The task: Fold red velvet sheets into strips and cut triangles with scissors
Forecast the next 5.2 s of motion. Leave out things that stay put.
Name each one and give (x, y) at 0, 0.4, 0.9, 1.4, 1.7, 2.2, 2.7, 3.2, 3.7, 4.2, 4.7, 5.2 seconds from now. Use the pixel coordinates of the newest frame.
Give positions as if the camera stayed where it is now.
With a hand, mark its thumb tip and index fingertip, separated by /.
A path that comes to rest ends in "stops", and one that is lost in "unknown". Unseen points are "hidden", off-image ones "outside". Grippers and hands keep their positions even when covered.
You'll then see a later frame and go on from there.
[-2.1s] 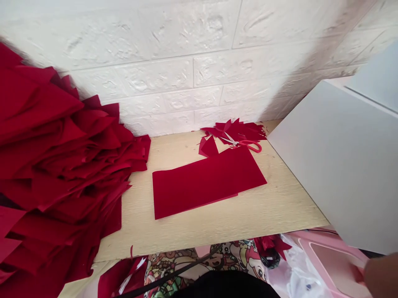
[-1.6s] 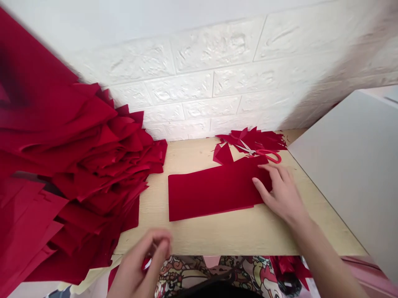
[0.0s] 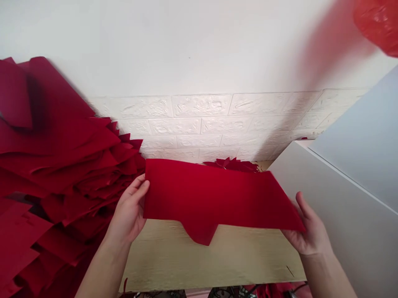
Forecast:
red velvet sheet: (215, 197) (198, 212) (187, 159) (186, 225) (187, 229) (184, 232) (184, 232) (187, 233) (188, 232) (191, 232) stops
left hand: (152, 183)/(149, 175) (157, 182)/(160, 176) (144, 136)/(157, 126) (131, 215)/(123, 215) (133, 219)/(124, 210) (133, 226)/(123, 222) (134, 223)/(127, 219) (136, 221)/(128, 214) (170, 234)/(165, 211) (171, 233)/(166, 210) (171, 234)/(165, 210) (158, 225)/(147, 207)
right hand: (289, 191)/(271, 191) (223, 235)/(232, 206) (248, 199)/(240, 189) (251, 231)/(233, 218) (251, 231)/(244, 212) (248, 216)/(251, 213) (253, 213)/(253, 213) (255, 216)/(252, 210) (255, 217)/(252, 210) (250, 210)/(250, 206) (230, 219)/(226, 202) (232, 217)/(232, 198)

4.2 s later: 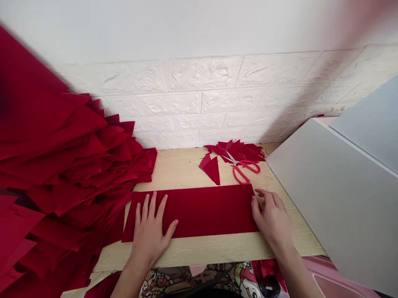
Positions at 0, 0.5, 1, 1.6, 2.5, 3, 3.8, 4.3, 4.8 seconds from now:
left hand: (172, 216)/(166, 195) (173, 218)/(165, 195) (159, 210)/(147, 193) (162, 212)/(148, 193) (158, 216)/(143, 189) (159, 218)/(145, 189) (159, 218)/(145, 190) (156, 214)/(143, 189) (157, 215)/(143, 190)
right hand: (254, 194)/(254, 190) (232, 203)/(228, 186) (235, 200)/(235, 182) (235, 201)/(241, 180) (235, 201)/(242, 179) (236, 202)/(244, 178) (239, 200)/(251, 178) (239, 198)/(248, 179) (235, 213)/(239, 187)

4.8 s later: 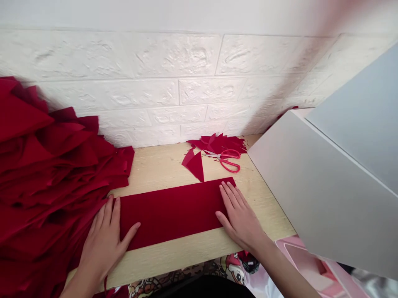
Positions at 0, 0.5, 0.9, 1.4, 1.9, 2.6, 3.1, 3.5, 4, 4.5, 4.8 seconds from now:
red velvet sheet: (174, 212) (178, 212) (178, 211) (177, 211) (177, 213) (177, 213) (177, 207) (176, 206) (176, 210) (177, 203) (178, 206)
left hand: (136, 224)/(118, 197) (137, 222)/(118, 196) (131, 221)/(114, 198) (82, 246)/(76, 245) (101, 243)/(96, 253) (118, 238)/(127, 235) (116, 234)/(122, 235) (117, 230)/(122, 231) (103, 245)/(121, 236) (111, 221)/(111, 218) (109, 220)/(104, 222)
right hand: (220, 210)/(222, 184) (220, 206)/(222, 182) (219, 207)/(222, 184) (247, 204)/(245, 192) (236, 195)/(241, 191) (215, 233)/(210, 217) (217, 215)/(205, 213) (214, 220)/(211, 210) (236, 215)/(228, 211) (233, 192)/(233, 192) (232, 189)/(233, 192)

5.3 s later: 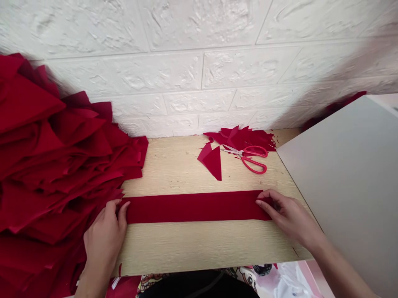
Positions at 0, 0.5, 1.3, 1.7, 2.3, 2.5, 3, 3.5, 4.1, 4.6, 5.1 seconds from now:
left hand: (124, 203)/(119, 205) (124, 204)/(118, 205) (121, 205)/(121, 200) (121, 205)/(120, 202) (123, 205)/(120, 203) (122, 204)/(120, 202) (123, 206)/(123, 201) (118, 212)/(126, 202) (115, 212)/(126, 199) (163, 207)/(158, 185) (151, 209)/(138, 188)
right hand: (256, 199)/(257, 203) (256, 195)/(257, 199) (256, 192)/(255, 188) (255, 188)/(261, 187) (261, 189)/(266, 186) (260, 189)/(267, 186) (260, 187)/(262, 185) (263, 188)/(261, 184) (264, 189)/(254, 187) (262, 189)/(254, 187) (265, 189)/(259, 182)

